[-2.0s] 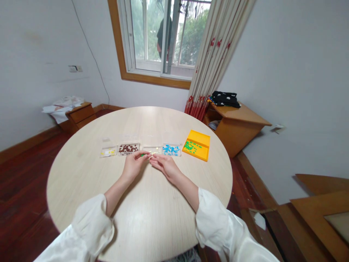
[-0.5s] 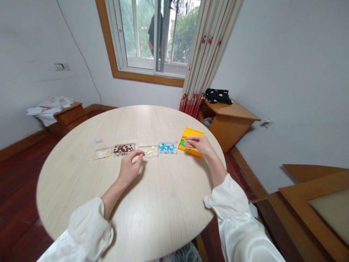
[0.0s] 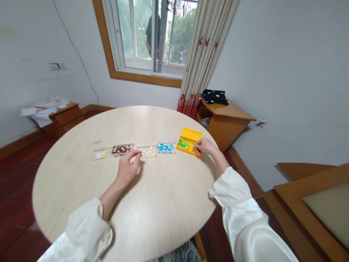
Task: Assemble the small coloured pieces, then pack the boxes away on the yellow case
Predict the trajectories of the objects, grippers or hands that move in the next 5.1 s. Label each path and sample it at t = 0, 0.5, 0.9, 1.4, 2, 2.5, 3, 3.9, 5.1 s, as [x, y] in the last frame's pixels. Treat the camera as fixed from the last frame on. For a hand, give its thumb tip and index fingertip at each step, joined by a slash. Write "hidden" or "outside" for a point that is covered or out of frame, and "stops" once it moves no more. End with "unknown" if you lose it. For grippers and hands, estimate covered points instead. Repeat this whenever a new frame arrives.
left hand: [140, 155]/[142, 154] [139, 155]/[141, 154] [137, 154]/[139, 153] [120, 149]/[122, 148] [103, 159]/[94, 135] [100, 162]/[100, 154] [98, 162]/[99, 156] [118, 159]/[121, 147] [146, 157]/[144, 132]
right hand: [193, 147]/[195, 151] [193, 143]/[194, 148] [196, 142]/[195, 145] [189, 140]/[186, 141] [168, 157]/[163, 156] [166, 163]/[161, 163] [166, 165]/[161, 166] stops

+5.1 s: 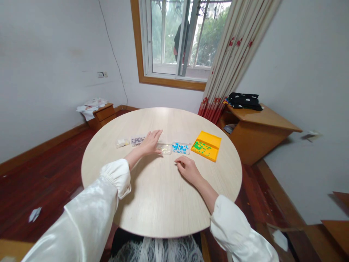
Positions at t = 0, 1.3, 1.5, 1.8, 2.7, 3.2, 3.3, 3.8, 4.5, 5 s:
clear box of blue pieces: [181, 148] [177, 146] [176, 146] [178, 147] [177, 137] stops
left hand: [162, 153]/[162, 130] [160, 156]/[157, 146] [159, 156]/[155, 145] [159, 156]/[155, 145] [158, 155]/[157, 146] [158, 155]/[157, 146] [159, 156]/[157, 146] [158, 156]/[157, 146] [158, 156]/[158, 146] [157, 157]/[159, 149]
right hand: [179, 163]/[174, 164] [180, 147]/[176, 132] [181, 149]/[176, 140] [183, 156]/[178, 143] [180, 144]/[175, 136] [216, 141]/[221, 138] [215, 143]/[223, 140] [222, 144]/[218, 140] [200, 156]/[199, 146] [203, 159]/[205, 149]

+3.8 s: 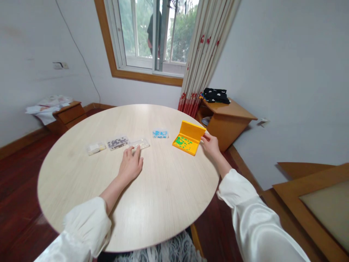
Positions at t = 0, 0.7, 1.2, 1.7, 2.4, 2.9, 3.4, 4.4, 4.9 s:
yellow plastic case: [188, 140] [184, 143] [189, 145] [189, 150] stops
clear box of blue pieces: [160, 134] [160, 134] [160, 134] [159, 134] [143, 145] [144, 145] [170, 133] [191, 143] [191, 143]
clear box of cream pieces: [141, 144] [141, 144] [143, 148] [144, 149] [144, 149] [144, 151] [170, 138] [190, 147] [190, 147]
left hand: [141, 157]/[139, 147] [141, 157]/[139, 146] [140, 159]/[142, 150] [130, 151]/[133, 148] [118, 147]/[121, 144] [117, 147]/[120, 144] [123, 150]/[126, 148] [127, 153]/[129, 155] [95, 148]/[99, 149]
right hand: [201, 137]/[198, 134] [184, 151]/[182, 141] [186, 153]/[188, 143] [164, 141]/[157, 128] [147, 152]/[142, 137] [148, 153]/[142, 138] [171, 141]/[170, 125] [183, 147]/[191, 126] [125, 151]/[116, 132]

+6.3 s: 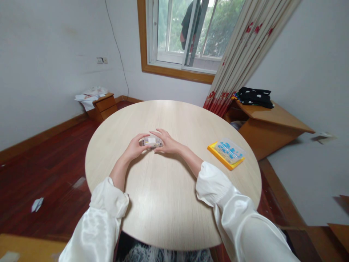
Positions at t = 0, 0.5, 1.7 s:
clear box of brown pieces: [152, 144] [151, 143] [236, 146]
small clear box of white and yellow pieces: [151, 140] [150, 139] [240, 142]
left hand: [151, 145]/[150, 136] [152, 146]/[150, 135] [138, 137]/[140, 137]
right hand: [155, 152]/[150, 132] [155, 149]/[149, 134] [233, 148]/[241, 134]

